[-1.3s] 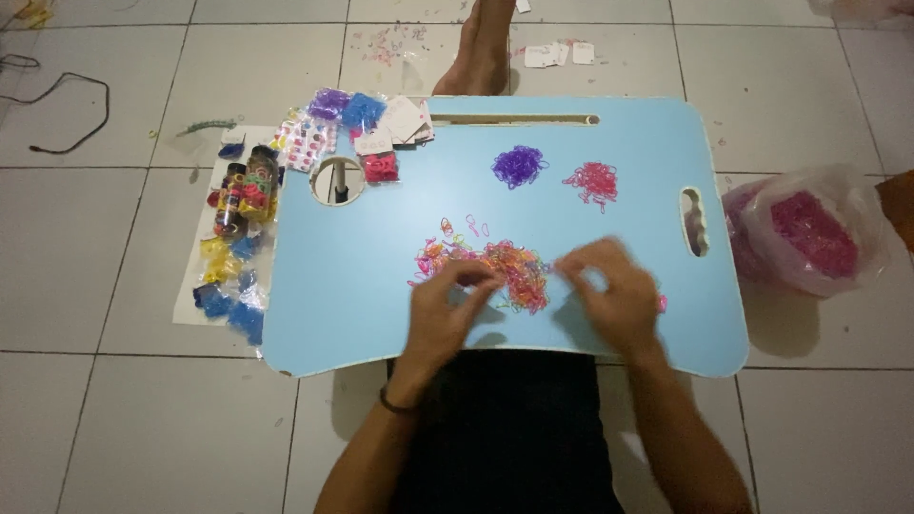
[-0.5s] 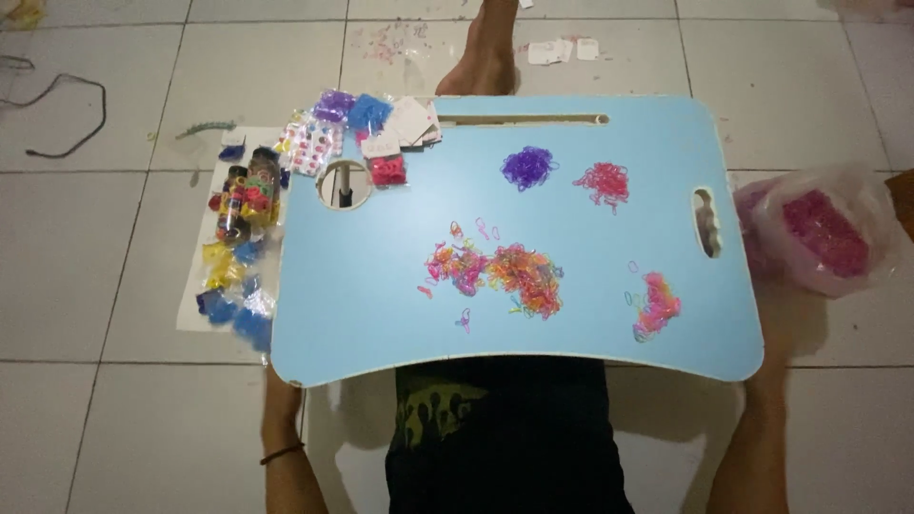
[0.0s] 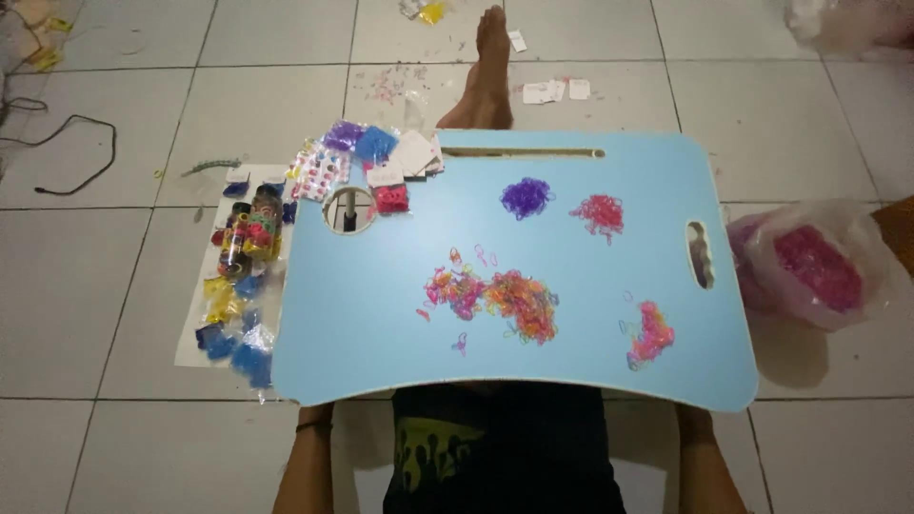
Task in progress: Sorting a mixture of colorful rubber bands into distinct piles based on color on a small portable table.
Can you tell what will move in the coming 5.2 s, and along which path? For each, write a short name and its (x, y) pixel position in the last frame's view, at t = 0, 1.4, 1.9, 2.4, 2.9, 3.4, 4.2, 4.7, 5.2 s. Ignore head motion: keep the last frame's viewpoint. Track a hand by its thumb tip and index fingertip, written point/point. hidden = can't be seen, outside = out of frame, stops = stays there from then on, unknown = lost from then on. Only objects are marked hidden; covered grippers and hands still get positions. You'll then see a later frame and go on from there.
large pile of mixed-color rubber bands: (498, 300) (498, 300) (488, 306) (487, 297) (476, 304) (479, 299) (486, 297) (481, 295) (471, 300)
left hand: (350, 348)/(342, 331) (445, 296)/(429, 262) (500, 294)/(480, 234) (496, 251)/(498, 251) (485, 236)/(497, 257) (490, 231)/(497, 251) (485, 229)/(495, 250) (488, 234)/(495, 252) (482, 214)/(493, 241)
right hand: (675, 360)/(672, 357) (552, 360)/(588, 292) (470, 333)/(485, 253) (465, 326)/(497, 252) (454, 333)/(492, 255) (462, 323)/(500, 257) (468, 321)/(494, 256) (462, 325)/(494, 256) (448, 342)/(480, 265)

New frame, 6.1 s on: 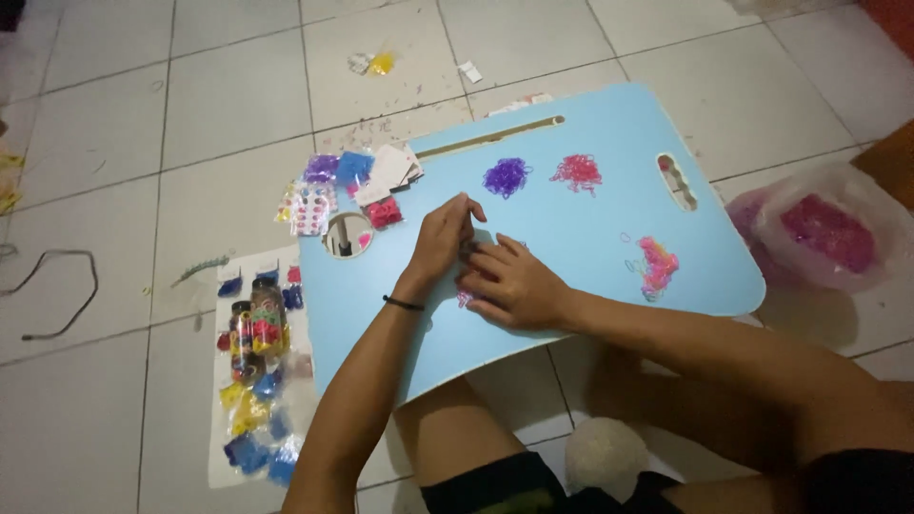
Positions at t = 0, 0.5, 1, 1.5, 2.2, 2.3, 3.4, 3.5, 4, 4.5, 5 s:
right hand: (473, 306)/(465, 283) (474, 306)/(465, 282) (498, 317)/(466, 284) (486, 298)/(473, 286) (490, 287)/(477, 279) stops

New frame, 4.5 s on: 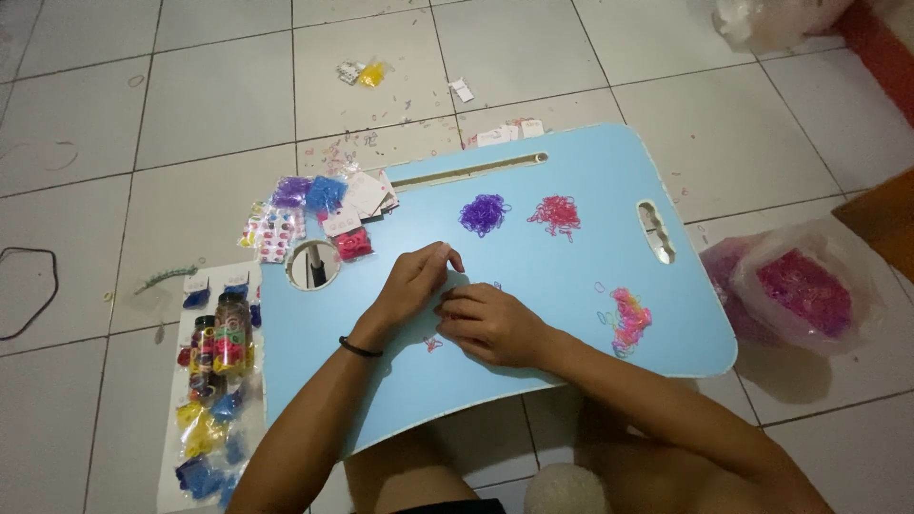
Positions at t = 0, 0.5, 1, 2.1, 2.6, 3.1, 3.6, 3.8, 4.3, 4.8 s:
left hand: (443, 246)/(458, 273) (442, 246)/(456, 271) (440, 240)/(452, 265) (448, 273)/(447, 270) (449, 278)/(449, 278) (452, 315)/(445, 298) (448, 288)/(449, 280) (449, 293)/(447, 282) (455, 305)/(448, 292) (449, 287)/(443, 281)
right hand: (453, 337)/(441, 329) (455, 335)/(442, 327) (484, 279)/(475, 275) (484, 279)/(484, 266) (470, 304)/(467, 280) (467, 312)/(465, 280) (469, 320)/(458, 288) (467, 314)/(459, 292) (472, 300)/(471, 289) (468, 312)/(464, 284)

